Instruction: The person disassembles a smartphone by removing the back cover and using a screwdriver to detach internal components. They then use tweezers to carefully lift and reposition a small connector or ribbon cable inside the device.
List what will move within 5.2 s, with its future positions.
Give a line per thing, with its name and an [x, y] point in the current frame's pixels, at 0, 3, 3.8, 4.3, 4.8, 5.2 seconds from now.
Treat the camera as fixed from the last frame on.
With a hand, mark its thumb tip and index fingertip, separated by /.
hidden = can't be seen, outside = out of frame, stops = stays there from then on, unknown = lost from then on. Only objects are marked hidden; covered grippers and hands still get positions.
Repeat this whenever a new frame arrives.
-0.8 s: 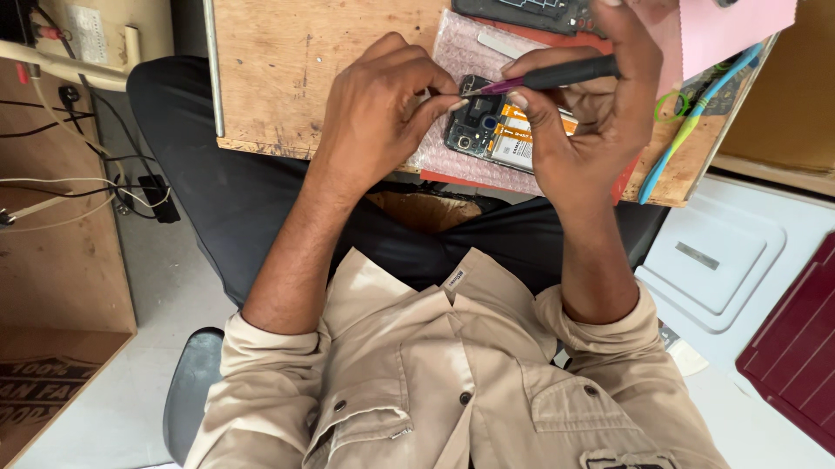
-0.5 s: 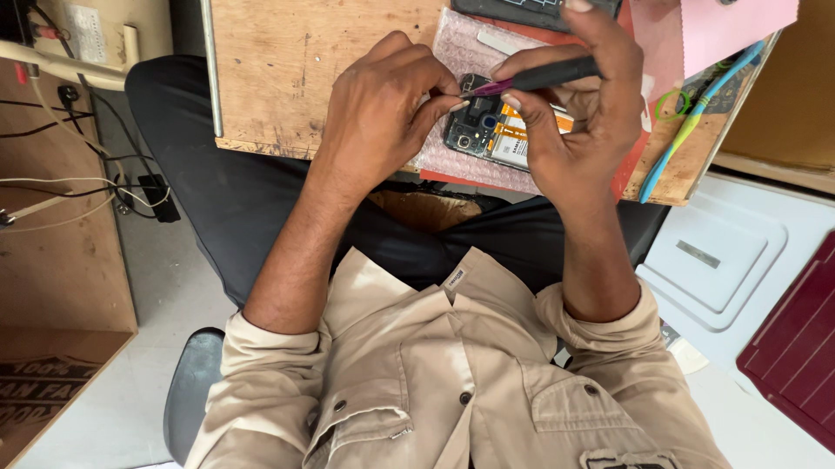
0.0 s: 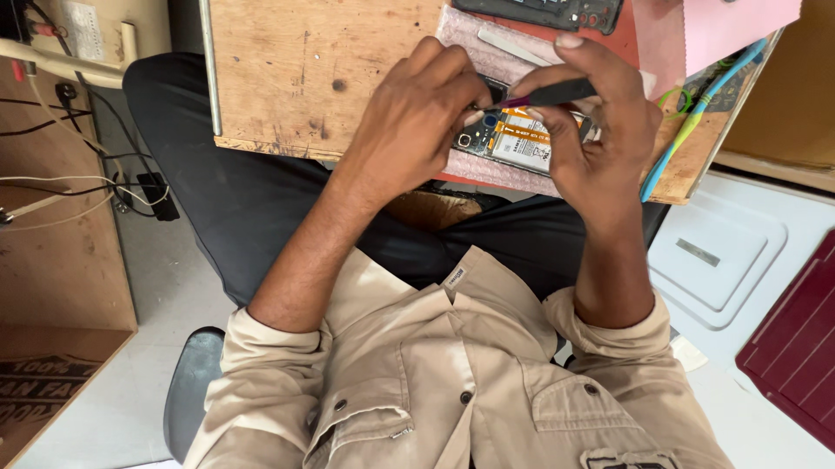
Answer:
black and purple precision screwdriver: [551, 94] [697, 114] [636, 232] [627, 235] [608, 227] [644, 172]
right hand: [544, 96]/[568, 51] [675, 113]/[781, 64] [632, 231]/[711, 211] [615, 233]/[687, 214] [604, 226]/[644, 207] [645, 170]/[690, 145]

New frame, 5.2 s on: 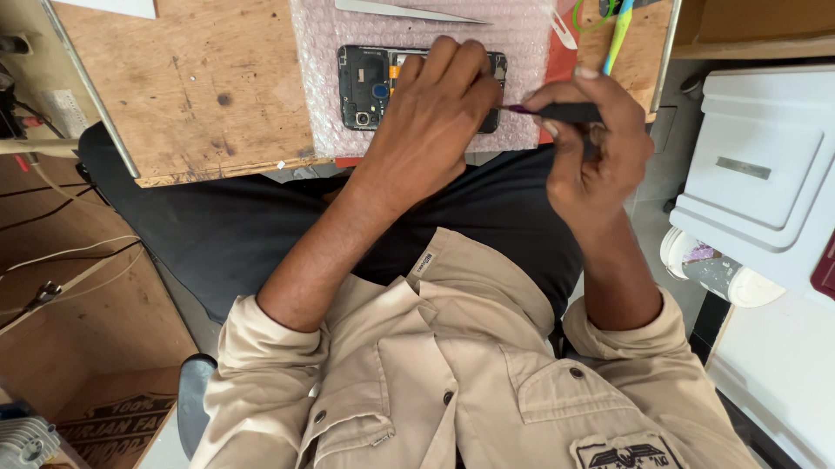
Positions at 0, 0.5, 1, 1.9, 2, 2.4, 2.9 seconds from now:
black and purple precision screwdriver: [555, 112] [526, 108] [524, 86] [520, 89] [512, 108] [518, 101] [510, 108]
silver metal tweezers: [407, 12] [407, 12] [407, 12] [407, 12] [407, 12] outside [221, 9]
left hand: [458, 119]/[486, 103] [450, 118]/[485, 94] [415, 152]/[405, 79] [403, 86]/[401, 34] [406, 37]/[411, 6] [321, 19]/outside [233, 34]/[220, 18]
right hand: [564, 108]/[583, 68] [526, 104]/[523, 67] [514, 101]/[528, 37] [500, 102]/[531, 36] [498, 104]/[523, 40] [501, 105]/[518, 47] [505, 108]/[504, 62]

